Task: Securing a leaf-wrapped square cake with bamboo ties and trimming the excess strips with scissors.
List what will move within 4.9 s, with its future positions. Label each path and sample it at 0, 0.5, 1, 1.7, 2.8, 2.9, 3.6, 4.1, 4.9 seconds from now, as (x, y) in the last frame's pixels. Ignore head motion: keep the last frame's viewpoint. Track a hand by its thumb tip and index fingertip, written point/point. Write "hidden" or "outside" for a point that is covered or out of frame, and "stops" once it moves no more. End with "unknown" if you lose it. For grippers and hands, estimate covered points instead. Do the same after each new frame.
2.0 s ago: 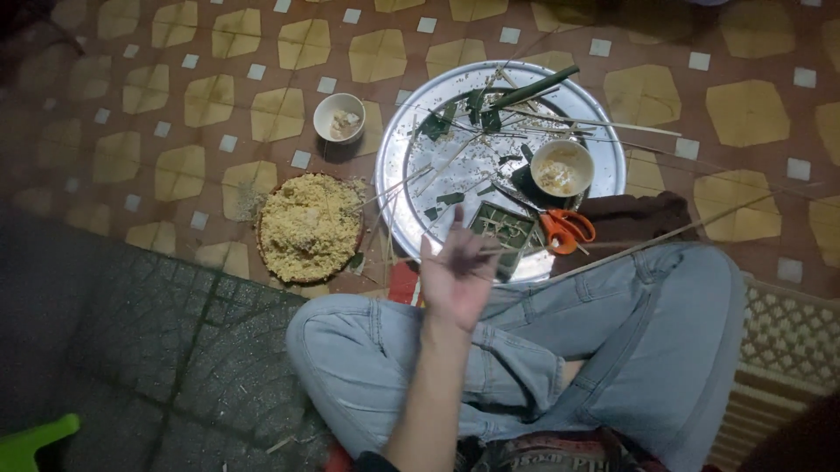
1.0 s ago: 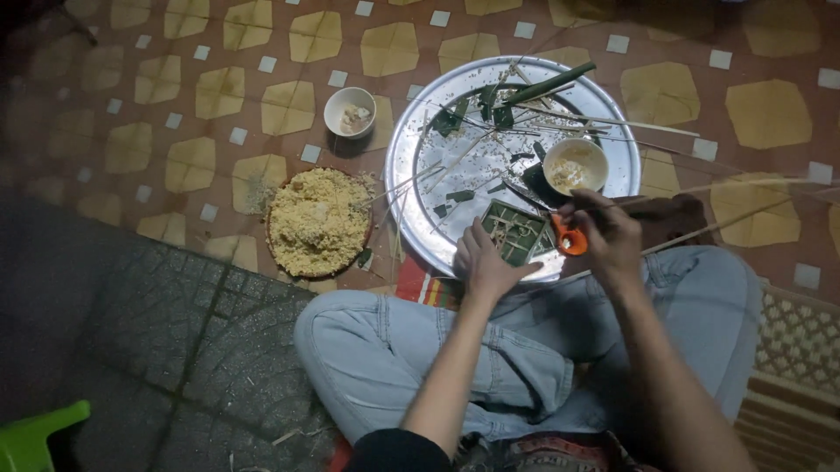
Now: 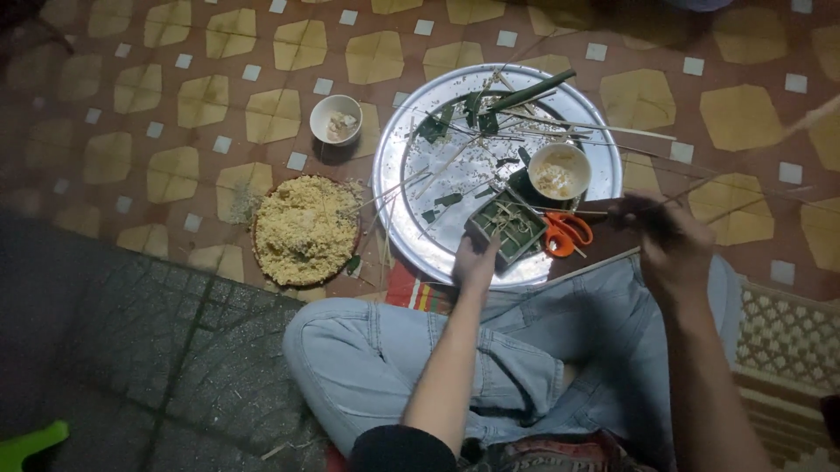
thin bamboo tie strip: (682, 194) (712, 192) (730, 207) (711, 217) (686, 233) (685, 230) (645, 251) (649, 215) (618, 215)
left hand: (498, 239)/(488, 241) (483, 239)/(472, 233) (476, 239)/(469, 232) (484, 241)/(472, 225) (481, 244)/(475, 226) (481, 242)/(469, 224) stops
right hand: (640, 225)/(630, 196) (666, 207)/(664, 202) (675, 219)/(682, 204) (662, 226)/(662, 211) (616, 244)/(601, 237) (642, 232)/(611, 234) (563, 242)/(558, 239) (547, 239)/(559, 226) (534, 248)/(536, 243)

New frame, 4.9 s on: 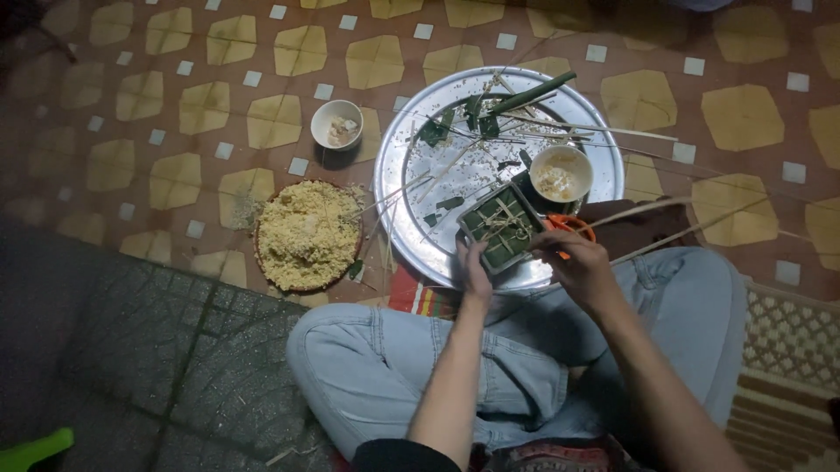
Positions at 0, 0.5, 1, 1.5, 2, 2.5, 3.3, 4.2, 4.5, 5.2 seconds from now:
leaf-wrapped square cake in mold: (503, 228) (494, 225) (499, 229) (498, 229) (465, 227) (480, 233) (488, 241) (512, 295) stops
thin bamboo tie strip: (617, 216) (607, 231) (537, 205) (550, 184) (509, 267) (571, 231) (511, 293) (579, 341) (576, 347) (449, 316)
left hand: (484, 239)/(465, 226) (482, 218)/(462, 226) (460, 220)/(463, 218) (455, 224)/(478, 215) (442, 232)/(452, 223) (474, 242)/(463, 235) (446, 235)/(476, 226) (479, 258)/(494, 242) (474, 249)/(494, 244) (481, 240)/(489, 236)
right hand: (533, 249)/(535, 244) (537, 246)/(555, 220) (510, 261)/(507, 251) (525, 262)/(525, 253) (544, 236)/(543, 246) (515, 264)/(519, 252) (798, 200)/(790, 199) (602, 251)/(575, 229) (580, 247)/(575, 235) (535, 255)/(531, 240)

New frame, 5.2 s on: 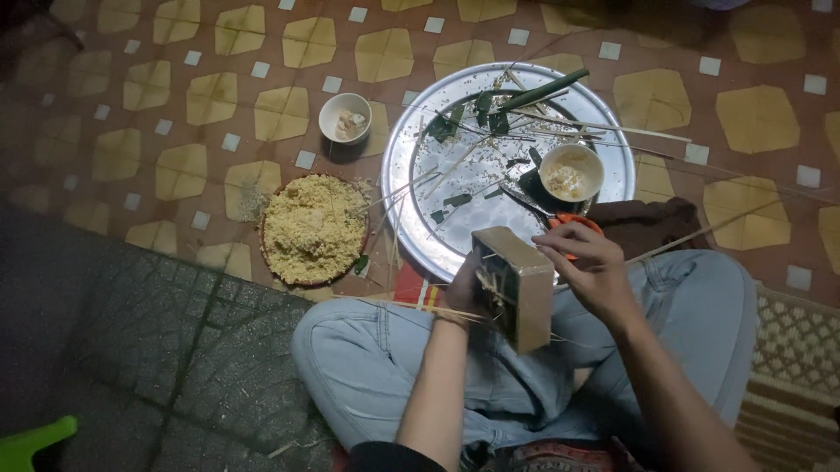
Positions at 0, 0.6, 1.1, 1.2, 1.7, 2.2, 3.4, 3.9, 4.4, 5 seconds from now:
leaf-wrapped square cake in mold: (512, 288) (505, 250) (509, 258) (506, 255) (505, 253) (510, 251) (497, 241) (503, 245) (495, 238) (496, 241)
thin bamboo tie strip: (453, 312) (470, 293) (489, 295) (495, 291) (517, 209) (502, 202) (535, 267) (506, 237) (541, 159) (523, 195)
left hand: (487, 237)/(494, 233) (482, 216)/(463, 217) (485, 230)/(472, 221) (482, 228)/(469, 223) (486, 225)/(472, 224) (491, 226)/(471, 229) (505, 263)/(511, 257) (500, 258)/(501, 245) (473, 239)/(473, 226) (478, 229)/(477, 224)
right hand: (542, 253)/(538, 237) (519, 229)/(508, 201) (497, 229)/(484, 217) (503, 220)/(490, 209) (513, 167)/(508, 173) (470, 162)/(463, 171) (499, 221)/(486, 208) (503, 220)/(503, 214) (516, 230)/(522, 227) (519, 220)/(518, 212)

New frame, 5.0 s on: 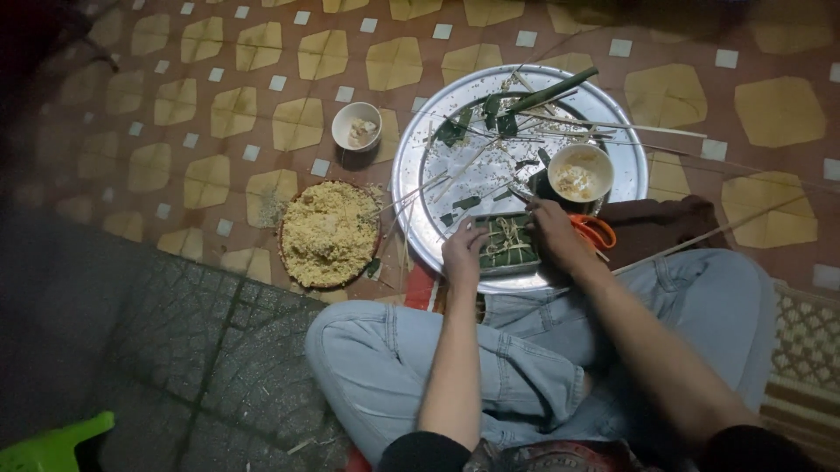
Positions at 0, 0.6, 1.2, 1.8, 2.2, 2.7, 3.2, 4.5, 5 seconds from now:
thin bamboo tie strip: (532, 197) (529, 209) (540, 175) (526, 184) (539, 197) (529, 180) (526, 177) (532, 191) (528, 224)
left hand: (487, 231)/(486, 227) (481, 229)/(482, 226) (489, 226)/(497, 223) (461, 234)/(479, 205) (490, 254)/(496, 232) (495, 236)/(503, 228) (489, 213)/(503, 213) (491, 251)/(489, 224) (490, 239)/(490, 230)
right hand: (528, 222)/(527, 214) (527, 232)/(521, 225) (534, 233)/(528, 225) (535, 233)/(530, 224) (541, 235)/(535, 224) (536, 238)/(532, 229) (536, 239)/(529, 229) (538, 234)/(533, 224) (544, 210)/(539, 204)

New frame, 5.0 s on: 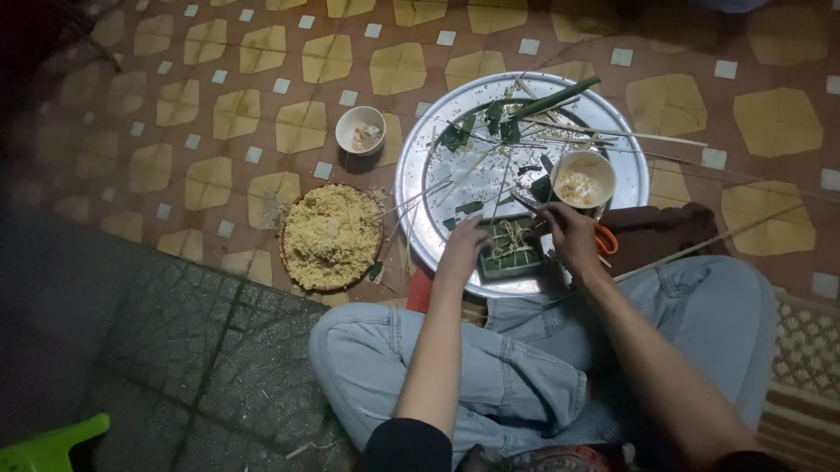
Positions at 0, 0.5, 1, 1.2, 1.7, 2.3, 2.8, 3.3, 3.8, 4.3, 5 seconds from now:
thin bamboo tie strip: (525, 226) (543, 212) (595, 211) (584, 212) (584, 212) (589, 185) (552, 214) (519, 225) (500, 221) (483, 210) (520, 195)
left hand: (488, 241)/(488, 232) (533, 271)/(512, 217) (541, 254)/(524, 222) (541, 250)/(526, 222) (539, 246)/(528, 224) (494, 247)/(484, 225) (487, 231)/(484, 219) (502, 230)/(504, 236) (483, 221)/(488, 226) (482, 215)/(491, 222) (523, 201)/(528, 201)
right hand: (541, 212)/(536, 206) (535, 202)/(527, 205) (540, 246)/(537, 234) (546, 246)/(537, 242) (537, 231)/(539, 230) (544, 232)/(542, 228) (544, 237)/(540, 231) (538, 236)/(530, 229) (532, 239)/(527, 233) (533, 232)/(529, 223) (522, 217)/(521, 207)

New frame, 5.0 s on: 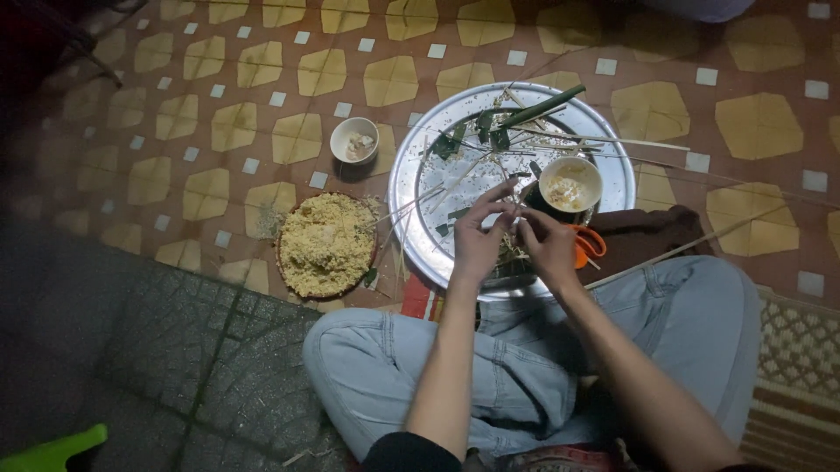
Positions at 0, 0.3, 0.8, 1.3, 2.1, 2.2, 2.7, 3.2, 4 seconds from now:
thin bamboo tie strip: (512, 203) (511, 213) (506, 210) (513, 224) (499, 237) (500, 239) (506, 241) (510, 240) (505, 233)
left hand: (515, 210)/(520, 209) (518, 198)/(519, 198) (518, 197)/(523, 194) (503, 245)/(500, 235) (497, 242)/(498, 240) stops
right hand: (515, 225)/(514, 215) (497, 244)/(496, 230) (502, 230)/(501, 228) (516, 208)/(512, 210) (506, 240)/(496, 232) (506, 249)/(498, 242) (524, 248)/(525, 243) (529, 250)/(529, 244) (525, 243)/(531, 245)

